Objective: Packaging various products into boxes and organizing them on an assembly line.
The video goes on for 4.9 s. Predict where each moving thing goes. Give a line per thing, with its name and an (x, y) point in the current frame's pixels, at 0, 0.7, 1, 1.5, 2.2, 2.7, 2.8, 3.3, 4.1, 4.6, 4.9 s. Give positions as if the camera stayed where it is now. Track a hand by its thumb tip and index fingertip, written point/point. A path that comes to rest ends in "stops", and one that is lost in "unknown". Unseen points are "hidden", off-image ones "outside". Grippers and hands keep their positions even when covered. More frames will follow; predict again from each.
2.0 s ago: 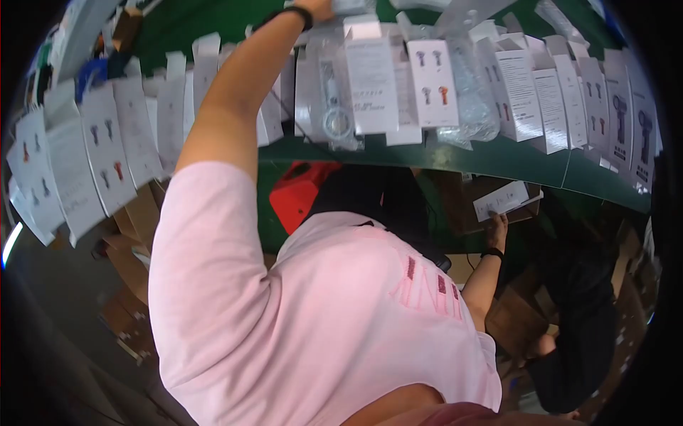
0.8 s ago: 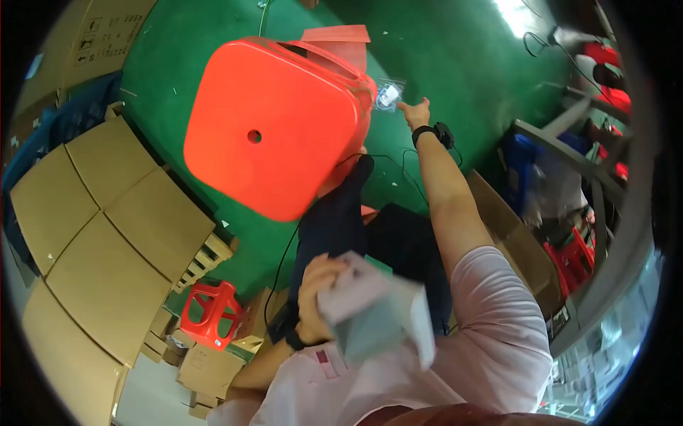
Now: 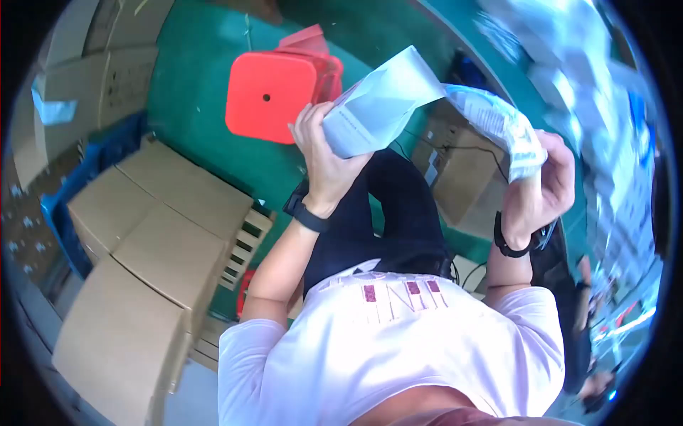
white product box: (379, 106) (511, 261) (493, 181) hidden hidden hidden hidden hidden hidden hidden hidden
white product box: (584, 47) (584, 47) (584, 47) (584, 47) (584, 47) (584, 47) (584, 47) (584, 47) (625, 80) (505, 194) (502, 179)
white product box: (591, 90) (591, 90) (591, 90) (591, 90) (591, 90) (591, 90) (591, 90) (591, 90) (632, 153) (475, 211) (477, 198)
open brown cardboard carton: (512, 209) (512, 209) (512, 209) (512, 209) (512, 209) (512, 209) (512, 209) (512, 209) (512, 209) (512, 209) (497, 214)
left hand: (371, 142)/(329, 104) (486, 265)/(516, 227) (448, 260)/(461, 238) (550, 172)/(558, 133) outside unknown
right hand: (517, 146)/(533, 130) (505, 283)/(509, 282) (493, 196)/(493, 198) (518, 240)/(506, 222) outside unknown

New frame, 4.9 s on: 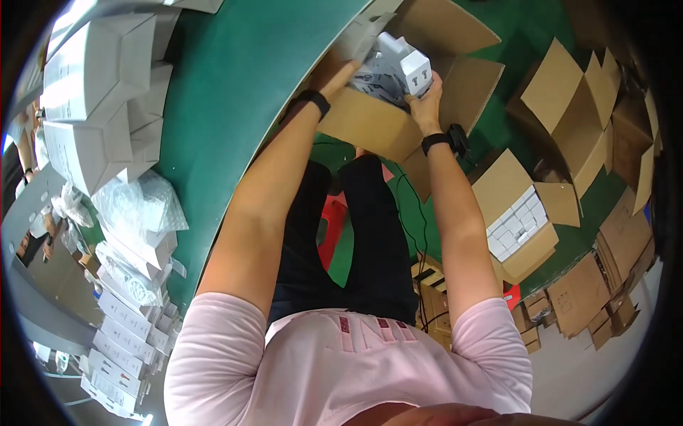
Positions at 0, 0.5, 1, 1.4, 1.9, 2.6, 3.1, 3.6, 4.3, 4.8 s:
white product box: (406, 66) (372, 133) hidden hidden hidden hidden hidden hidden hidden hidden
open brown cardboard carton: (400, 91) (396, 98) (378, 93) (388, 118) (343, 149) stops
pair of white product boxes: hidden hidden hidden hidden (116, 258) (138, 236) (96, 340) (449, 170) (408, 70) hidden
white product box: (131, 277) (131, 277) (131, 277) (131, 277) (131, 277) (131, 277) (130, 277) (108, 247) (130, 253) (139, 355)
left hand: (364, 73)/(348, 57) (336, 81)/(327, 52) (340, 96)/(333, 91) (341, 186)/(339, 166) (158, 327)/(133, 312) (145, 259)/(139, 253) (140, 266)/(145, 251) (138, 236)/(119, 230) (136, 265)/(139, 254) (191, 357)/(130, 329)
right hand: (408, 95)/(430, 71) (395, 156)/(400, 133) (375, 132)/(380, 129) (383, 150)/(378, 112) (124, 269)/(113, 224) (116, 220)/(115, 204) (68, 320)/(74, 313) (519, 123)/(511, 144) (381, 50)/(387, 50) (379, 153)/(361, 107)

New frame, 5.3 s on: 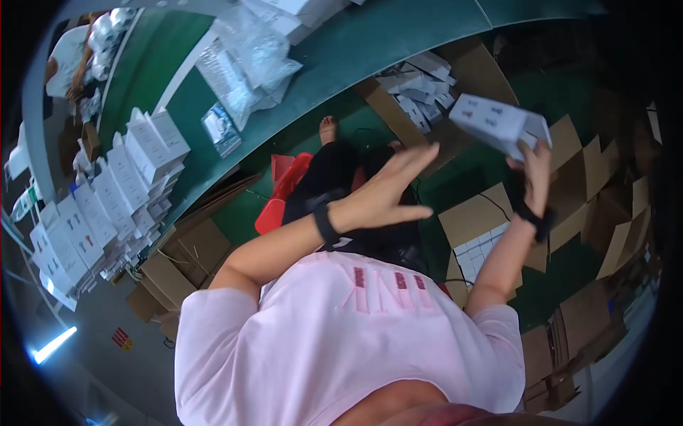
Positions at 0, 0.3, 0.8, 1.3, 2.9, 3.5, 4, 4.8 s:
white product box: (496, 122) (440, 82) hidden hidden hidden hidden hidden hidden
pair of white product boxes: outside outside outside outside (423, 82) hidden hidden hidden
white product box: hidden hidden (181, 6) (181, 6) hidden (144, 45) (166, 158) (426, 120)
white product box: hidden hidden hidden outside outside outside outside (471, 94)
left hand: (424, 210)/(427, 146) (345, 181)/(344, 156) (222, 51)/(244, 36) outside (466, 100)/(465, 98) (160, 36)/(132, 82) (190, 157)/(182, 140) (440, 114)/(448, 112)
right hand: (515, 137)/(517, 128) (436, 89)/(436, 91) outside/(444, 3) outside (443, 98)/(458, 81) outside outside (484, 110)/(493, 116)

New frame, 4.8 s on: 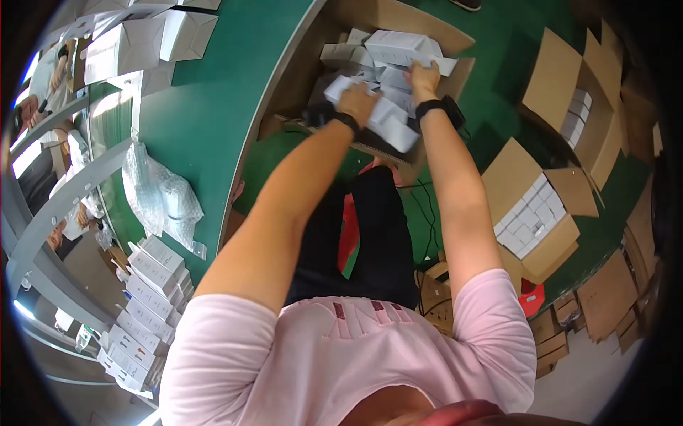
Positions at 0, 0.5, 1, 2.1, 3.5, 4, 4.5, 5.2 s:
pair of white product boxes: (149, 43) (149, 43) (144, 54) (362, 90) hidden hidden hidden hidden
bunch of white boxes with fan pictures: hidden hidden hidden hidden (71, 64) (428, 98) (351, 80) hidden
bubble-wrapped handheld fan: hidden hidden hidden hidden (70, 88) hidden hidden (90, 96)
left hand: (379, 101)/(388, 90) (166, 224)/(168, 157) (111, 66)/(139, 74) (372, 89)/(329, 85) (100, 99)/(132, 60) (352, 111)/(370, 110) (334, 130)/(321, 125) (83, 213)/(75, 209)

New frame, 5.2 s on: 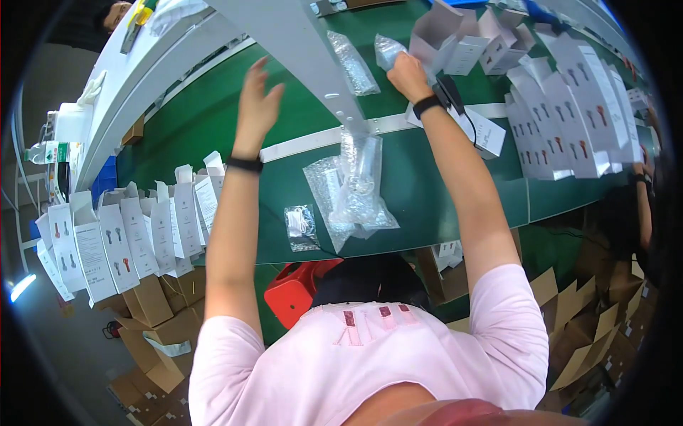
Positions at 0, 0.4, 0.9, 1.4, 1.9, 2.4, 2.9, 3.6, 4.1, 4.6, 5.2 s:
bubble-wrapped handheld fan: (352, 64) (354, 86) (259, 154) (394, 202) (375, 183) hidden hidden hidden hidden hidden hidden
bubble-wrapped handheld fan: (393, 53) (395, 57) (426, 138) (423, 134) (397, 171) (403, 163) stops
bunch of three open white boxes: (470, 40) (470, 40) (470, 40) (470, 40) (470, 40) (428, 40) (509, 303) (484, 259) hidden hidden hidden
white product box: (472, 128) (472, 128) (472, 128) (472, 128) (472, 128) (472, 128) (472, 128) (472, 128) (466, 125) (490, 136) (535, 134)
left hand: (281, 89)/(273, 70) (329, 70)/(340, 64) (265, 148)/(262, 140) (397, 198)/(400, 191) (405, 215)/(374, 180) (406, 65)/(372, 44) (430, 286)/(436, 256) (450, 285)/(450, 277) (471, 126)/(445, 128) (481, 124)/(472, 118) (528, 104)/(529, 106)
right hand: (393, 71)/(397, 62) (398, 69)/(405, 62) (424, 137)/(422, 127) (424, 146)/(433, 133) (399, 189)/(411, 161) (439, 48)/(453, 30) (489, 325)/(501, 320) (498, 253)/(509, 242) (584, 147)/(621, 146) unknown

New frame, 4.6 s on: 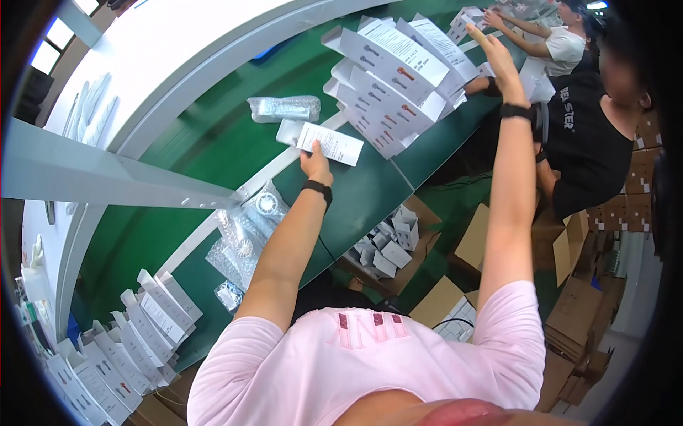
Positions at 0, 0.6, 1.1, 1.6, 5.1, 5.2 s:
white product box: (329, 144) (355, 121) (358, 107) (423, 204) hidden hidden
large bunch of white product boxes: (397, 80) (394, 71) (410, 89) (480, 186) hidden hidden
left hand: (315, 141)/(307, 139) (330, 105)/(338, 102) (343, 79)/(355, 76) (424, 158)/(434, 145) unknown
right hand: (481, 32)/(485, 33) (445, 43)/(425, 54) (449, 63)/(427, 65) (547, 175)/(532, 165) (254, 142)/(252, 126) (223, 162)/(219, 144)

